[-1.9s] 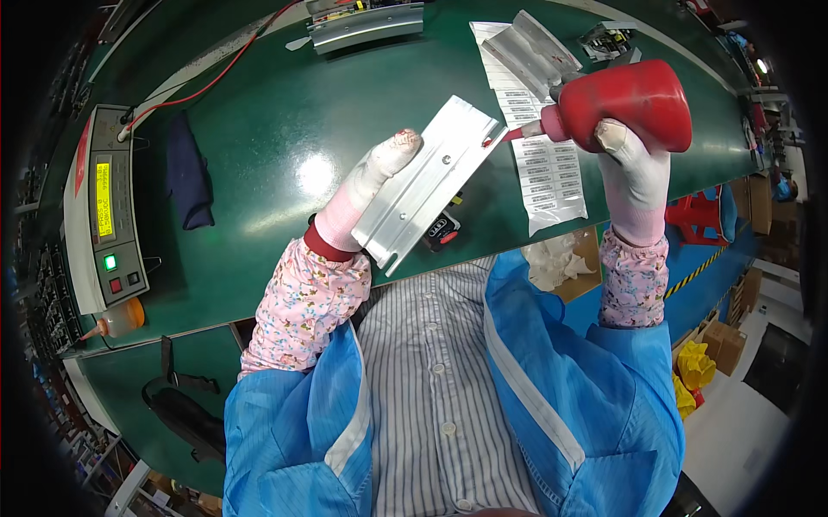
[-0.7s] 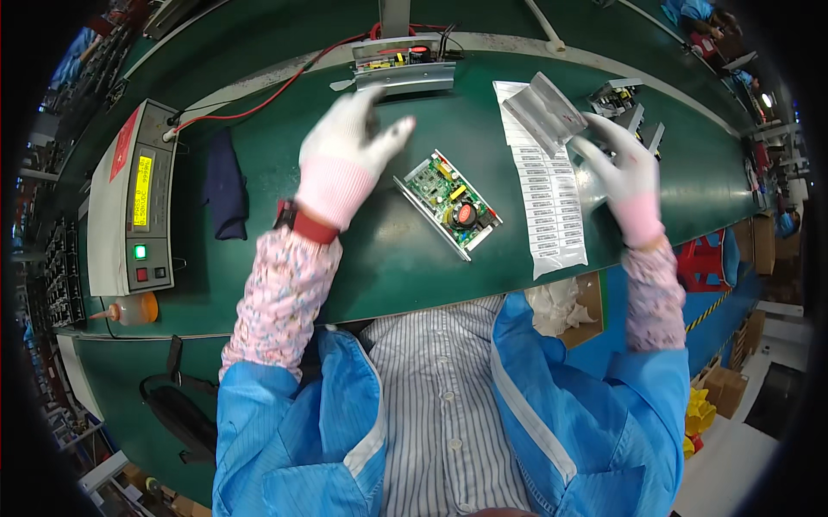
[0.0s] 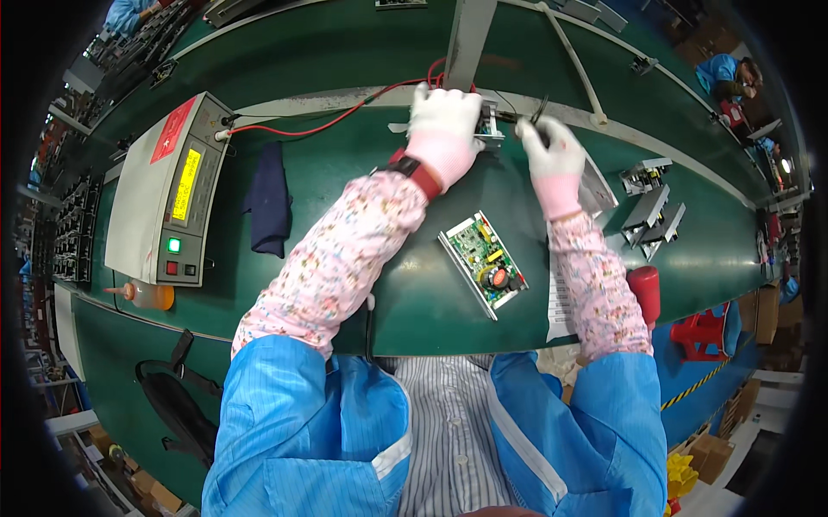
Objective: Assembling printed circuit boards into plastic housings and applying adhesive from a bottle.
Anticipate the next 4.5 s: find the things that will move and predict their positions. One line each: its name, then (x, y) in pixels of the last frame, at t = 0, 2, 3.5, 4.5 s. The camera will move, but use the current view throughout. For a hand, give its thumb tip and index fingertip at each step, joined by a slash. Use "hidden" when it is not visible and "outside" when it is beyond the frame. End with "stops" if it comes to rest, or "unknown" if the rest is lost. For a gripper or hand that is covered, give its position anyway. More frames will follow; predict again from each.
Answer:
circuit board in metal housing: (484, 264) (480, 213) (464, 115) (464, 115)
circuit board in metal housing: (468, 119) (312, 92) stops
circuit board in metal housing: (646, 213) (646, 213) (634, 172) (468, 235)
left hand: (470, 131)/(461, 100) (486, 243)/(483, 230) (376, 198)/(370, 170) (384, 239)/(384, 218)
right hand: (531, 125)/(534, 124) (519, 204)/(528, 210) (643, 192)/(649, 160) (565, 277)/(575, 250)

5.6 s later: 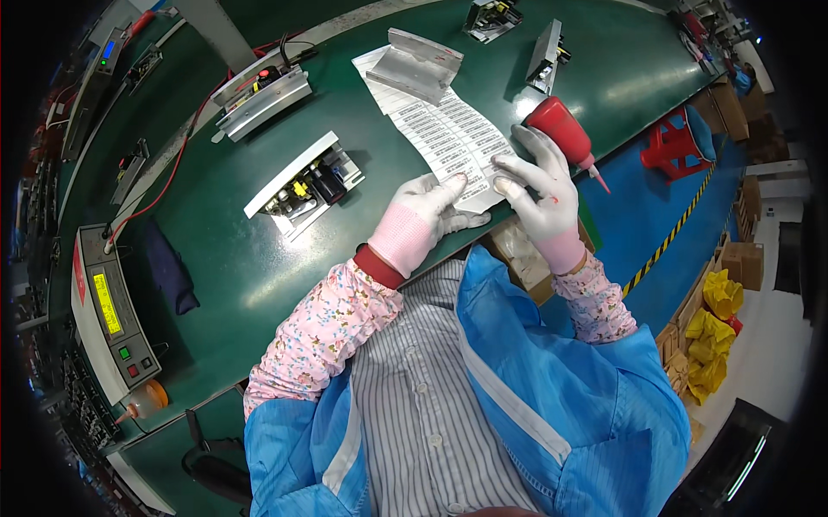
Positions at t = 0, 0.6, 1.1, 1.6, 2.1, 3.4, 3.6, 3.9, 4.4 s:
red glue bottle: (561, 132) (561, 132) (561, 132) (561, 132) (561, 132) (561, 132) (553, 120) (555, 118) (375, 158)
circuit board in metal housing: (305, 185) (305, 185) (305, 193) (304, 192) (306, 189) (301, 170) (295, 165) (299, 156) (309, 151)
small barcode sticker: hidden (487, 183) (301, 164) (296, 171) (303, 166) hidden hidden hidden (306, 117)
left hand: (458, 173)/(472, 176) (456, 178)/(465, 187) (249, 192)/(244, 178) (271, 185)/(275, 176) (283, 182)/(280, 175) (307, 208)/(306, 188) (298, 204)/(298, 183) (306, 202)/(308, 182) (329, 198)/(330, 181)
right hand: (495, 186)/(498, 163) (501, 188)/(502, 170) (319, 148)/(329, 148) (304, 158)/(317, 158) (311, 152)/(319, 140) (446, 128)/(457, 69) (536, 137)/(566, 104) (550, 141)/(573, 118) (372, 193)/(401, 90)

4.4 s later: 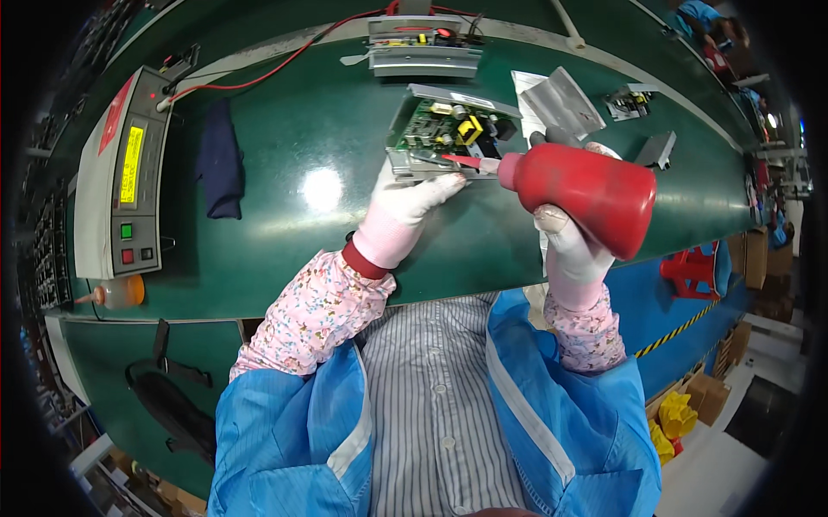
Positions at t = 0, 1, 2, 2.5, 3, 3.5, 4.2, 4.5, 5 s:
red glue bottle: (580, 194) (598, 169) (595, 208) (617, 193) (645, 215) (645, 215) (663, 184) (633, 168) (629, 166)
circuit board in metal housing: (453, 131) (461, 139) (452, 132) (436, 154) (451, 170) (448, 163) (444, 184) (436, 194) (446, 208)
small barcode sticker: (471, 100) (489, 112) hidden hidden hidden hidden hidden hidden hidden
left hand: (452, 184)/(460, 169) (461, 182)/(458, 148) (443, 158)/(446, 136) (439, 188)/(455, 126) (468, 232)/(446, 110) (442, 224)/(443, 147) (399, 156)/(462, 153) (398, 128)/(472, 159) (415, 152)/(471, 178)
right hand: (539, 212)/(596, 146) (581, 187)/(596, 142) (562, 219)/(598, 185) (653, 206)/(607, 157) (617, 219)/(655, 184) (612, 218)/(656, 187) (654, 187)/(652, 161) (626, 183)/(630, 150) (599, 186)/(616, 148)

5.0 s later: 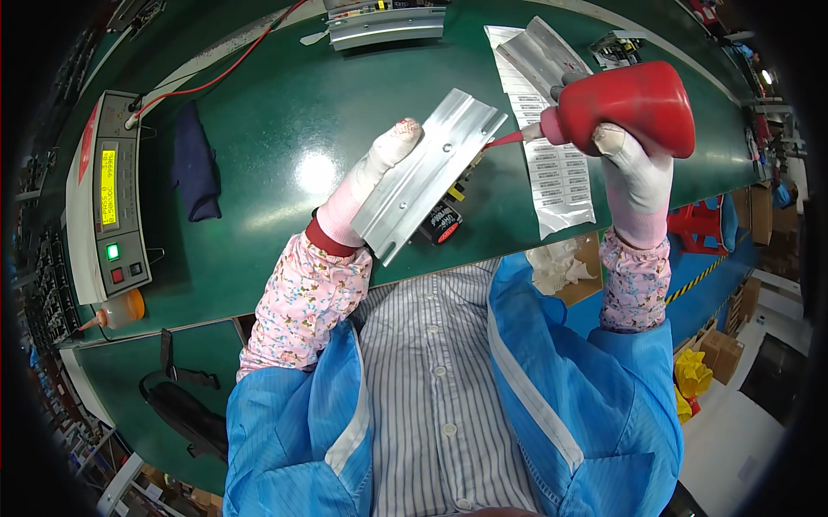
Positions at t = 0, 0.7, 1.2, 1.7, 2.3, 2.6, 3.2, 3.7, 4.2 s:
red glue bottle: (621, 110) (650, 115) (663, 181) stops
circuit board in metal housing: (384, 8) (384, 8) (384, 8) outside outside outside (221, 9) stops
circuit board in metal housing: (428, 176) (433, 172) (428, 139) (424, 148) (424, 148) (424, 148) (430, 151) (415, 100) (418, 102)
left hand: (386, 122)/(452, 141) (407, 127)/(447, 137) (404, 119)/(401, 110) (390, 27)/outside (372, 24)/outside (265, 2)/outside (400, 172)/(408, 140) (424, 138)/(422, 121) (426, 136)/(424, 119)
right hand: (590, 135)/(605, 92) (649, 107)/(642, 94) (654, 184)/(673, 173) (469, 14)/(475, 10) (461, 30)/(464, 27) (446, 70)/(450, 66) (448, 69)/(454, 67) (468, 80)/(468, 83) (461, 90)/(468, 92)

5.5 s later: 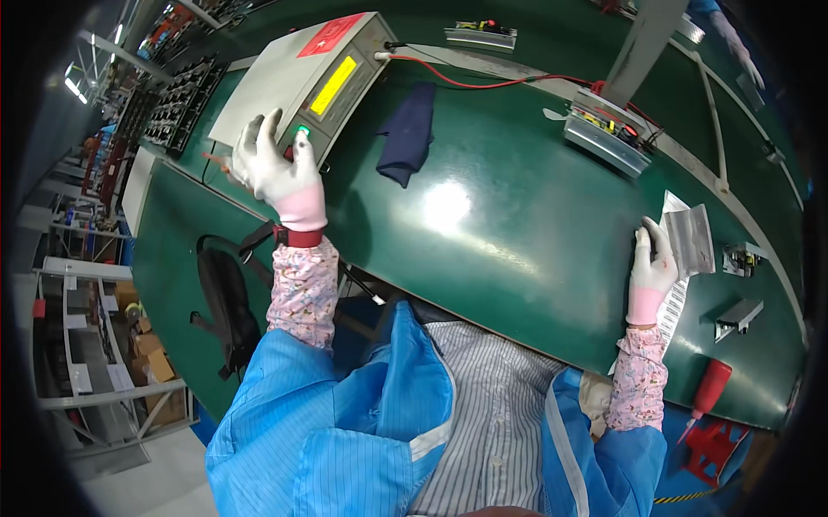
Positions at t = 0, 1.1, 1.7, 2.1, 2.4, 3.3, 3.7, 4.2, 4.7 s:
circuit board in metal housing: (737, 318) (737, 318) (737, 318) (737, 318) (737, 318) (737, 318) (737, 318) (729, 330) (695, 254)
dark blue cloth: (408, 134) (592, 178) (601, 226) (637, 384) (450, 130) (405, 158) stops
white barcode label sheet: (674, 295) (674, 295) (664, 292) (676, 286) (660, 309) (663, 304) (665, 305) (654, 312) (654, 312)
small barcode sticker: hidden hidden hidden hidden hidden hidden (656, 351) (698, 291) (737, 197)
left hand: (314, 127)/(292, 105) (586, 213)/(599, 190) (586, 262)/(602, 242) (607, 384)/(632, 382) (437, 160)/(451, 139) (650, 328)/(651, 330) (650, 326)/(652, 329) (620, 326)/(608, 322) (589, 202)/(593, 187)
right hand: (642, 234)/(644, 221) (654, 244)/(656, 228) (633, 341)/(645, 329) (669, 321)/(671, 307) (621, 364)/(635, 349) (665, 363)/(667, 350) (661, 369)/(669, 356) (743, 330)/(757, 293) (705, 275)/(741, 226)

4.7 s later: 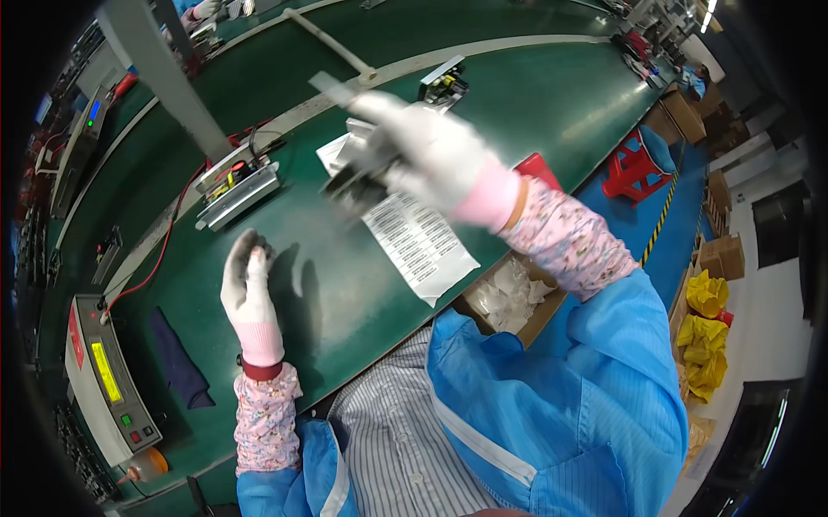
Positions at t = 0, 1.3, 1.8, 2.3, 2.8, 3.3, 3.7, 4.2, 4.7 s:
red glue bottle: (537, 172) (537, 172) (537, 172) (537, 172) (537, 172) (540, 173) (378, 233) (367, 257) (360, 246)
circuit board in metal housing: (362, 168) (319, 252) (316, 253) (322, 246) (304, 234) (292, 231) (304, 230) (312, 230) (313, 230)
small barcode sticker: (331, 88) (310, 233) (308, 234) (308, 232) hidden hidden hidden hidden hidden
left hand: (262, 252)/(261, 234) (290, 249)/(289, 239) (295, 249)/(290, 238) (282, 248)/(262, 232) (320, 275)/(311, 244) (308, 274)/(306, 249) (320, 271)/(309, 248) (326, 273)/(313, 249) (325, 271)/(308, 241)
right hand: (393, 163)/(355, 100) (313, 216)/(321, 212) (322, 233)/(313, 206) (348, 218)/(335, 185) (353, 221)/(349, 182) (530, 186)/(549, 169) (380, 257)/(403, 167) (356, 283)/(375, 200) (370, 265)/(384, 197)

